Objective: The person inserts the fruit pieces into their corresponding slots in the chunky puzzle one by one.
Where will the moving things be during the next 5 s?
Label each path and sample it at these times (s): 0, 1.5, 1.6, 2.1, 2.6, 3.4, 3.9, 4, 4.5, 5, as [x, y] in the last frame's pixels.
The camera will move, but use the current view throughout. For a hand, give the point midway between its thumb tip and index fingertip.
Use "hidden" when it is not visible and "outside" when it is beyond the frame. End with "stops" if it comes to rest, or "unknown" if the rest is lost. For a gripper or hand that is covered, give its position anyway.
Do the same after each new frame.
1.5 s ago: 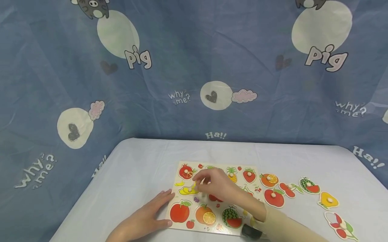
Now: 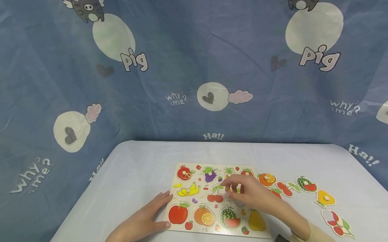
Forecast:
right hand: [217, 190] [251, 190] [254, 189] [268, 183] [277, 182] [278, 184] [279, 186] [279, 187] [278, 185] [277, 183]

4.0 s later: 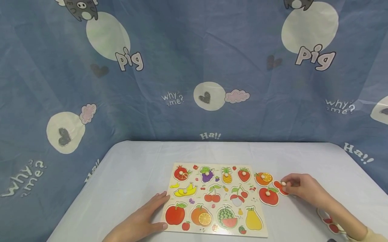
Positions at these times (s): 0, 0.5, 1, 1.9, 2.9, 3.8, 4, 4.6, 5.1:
red cherry puzzle piece: [283, 187] [282, 186] [282, 184] [272, 183] [256, 185] [242, 187] [239, 188] [230, 190] [224, 192]
right hand: [276, 186] [274, 184] [274, 182] [264, 180] [248, 181] [235, 184] [232, 185] [222, 187] [216, 188]

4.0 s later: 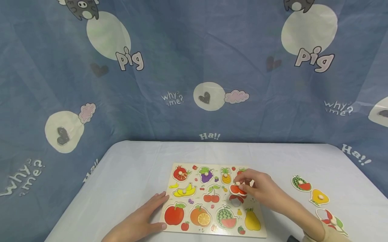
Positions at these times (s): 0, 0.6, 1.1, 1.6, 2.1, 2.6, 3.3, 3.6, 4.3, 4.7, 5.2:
red cherry puzzle piece: [239, 188] [230, 191] [224, 192] [217, 194] [213, 195] stops
right hand: [232, 185] [221, 187] [216, 188] [209, 189] [206, 190] [204, 192] [204, 192] [205, 191] [221, 191] [232, 196] [246, 198]

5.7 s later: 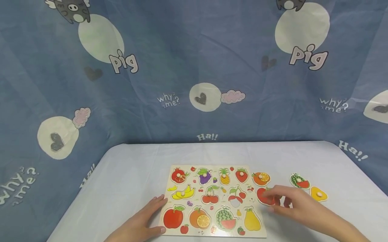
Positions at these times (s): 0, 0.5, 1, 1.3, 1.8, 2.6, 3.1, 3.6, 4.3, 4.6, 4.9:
red and white lychee puzzle piece: [330, 219] [330, 219] [330, 219] [330, 219] [330, 219] [330, 219] [330, 219] [327, 219] [322, 213] [320, 211] [316, 209]
right hand: [258, 202] [274, 203] [291, 203] [305, 207] [315, 213] [319, 219] [317, 218] [317, 220] [313, 214] [310, 213] [308, 211]

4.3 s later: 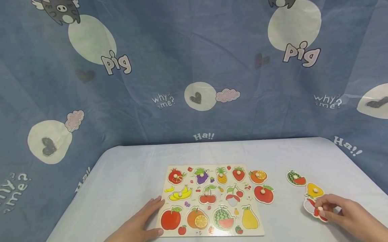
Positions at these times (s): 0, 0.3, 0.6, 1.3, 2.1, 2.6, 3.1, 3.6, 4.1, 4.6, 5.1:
red and white lychee puzzle piece: [318, 210] [316, 208] [312, 206] [304, 199] [290, 194] [279, 191] [271, 191] [264, 192] [257, 192] [250, 196] [244, 196]
right hand: [310, 211] [307, 209] [305, 207] [297, 199] [283, 193] [274, 190] [266, 190] [259, 190] [252, 190] [246, 193] [240, 194]

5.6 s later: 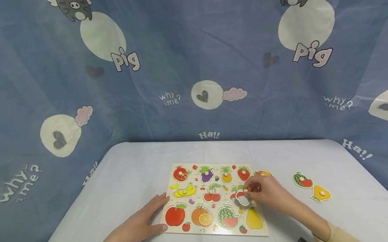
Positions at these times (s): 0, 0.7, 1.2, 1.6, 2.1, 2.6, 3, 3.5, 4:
right hand: [239, 192] [234, 194] [232, 194] [231, 193] [232, 194] [234, 190] [239, 187] [248, 184] [258, 188]

